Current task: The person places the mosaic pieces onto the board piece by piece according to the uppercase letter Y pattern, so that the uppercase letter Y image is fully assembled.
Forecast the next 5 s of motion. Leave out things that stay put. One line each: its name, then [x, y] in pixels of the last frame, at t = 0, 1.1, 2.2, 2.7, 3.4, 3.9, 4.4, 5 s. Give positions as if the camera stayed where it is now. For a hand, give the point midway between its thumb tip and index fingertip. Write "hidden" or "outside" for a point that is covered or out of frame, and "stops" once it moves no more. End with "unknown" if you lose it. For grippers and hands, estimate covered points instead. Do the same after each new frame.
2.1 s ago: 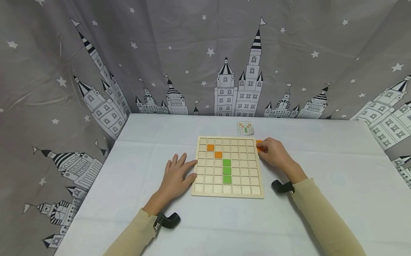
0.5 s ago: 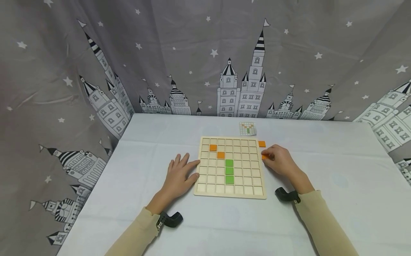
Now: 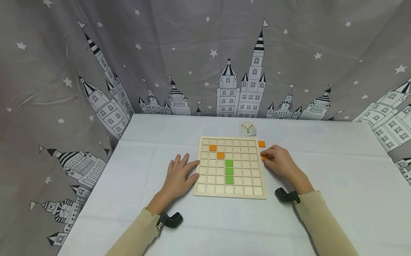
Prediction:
orange square mosaic tile: [265, 157] [265, 158] [265, 157] [264, 156] [251, 152] [243, 152] [239, 153] [238, 155]
right hand: [254, 157] [254, 157] [254, 157] [253, 155] [240, 152] [233, 152] [229, 153] [227, 154]

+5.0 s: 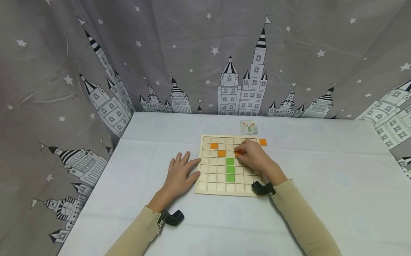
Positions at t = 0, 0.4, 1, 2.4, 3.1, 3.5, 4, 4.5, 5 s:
right hand: [228, 152] [228, 153] [228, 152] [228, 153] [236, 150] [244, 145] [249, 142] [254, 141] [255, 141]

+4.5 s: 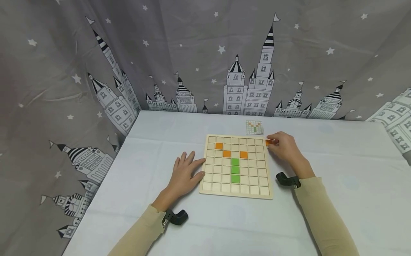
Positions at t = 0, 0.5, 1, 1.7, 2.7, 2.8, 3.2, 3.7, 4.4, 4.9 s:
orange square mosaic tile: [269, 142] [269, 143] [269, 143] [270, 144] [270, 146] [270, 146] [270, 146] [270, 146] [267, 145] [261, 143]
right hand: [260, 141] [261, 141] [260, 142] [259, 144] [259, 146] [259, 146] [259, 146] [259, 145] [257, 145] [250, 144]

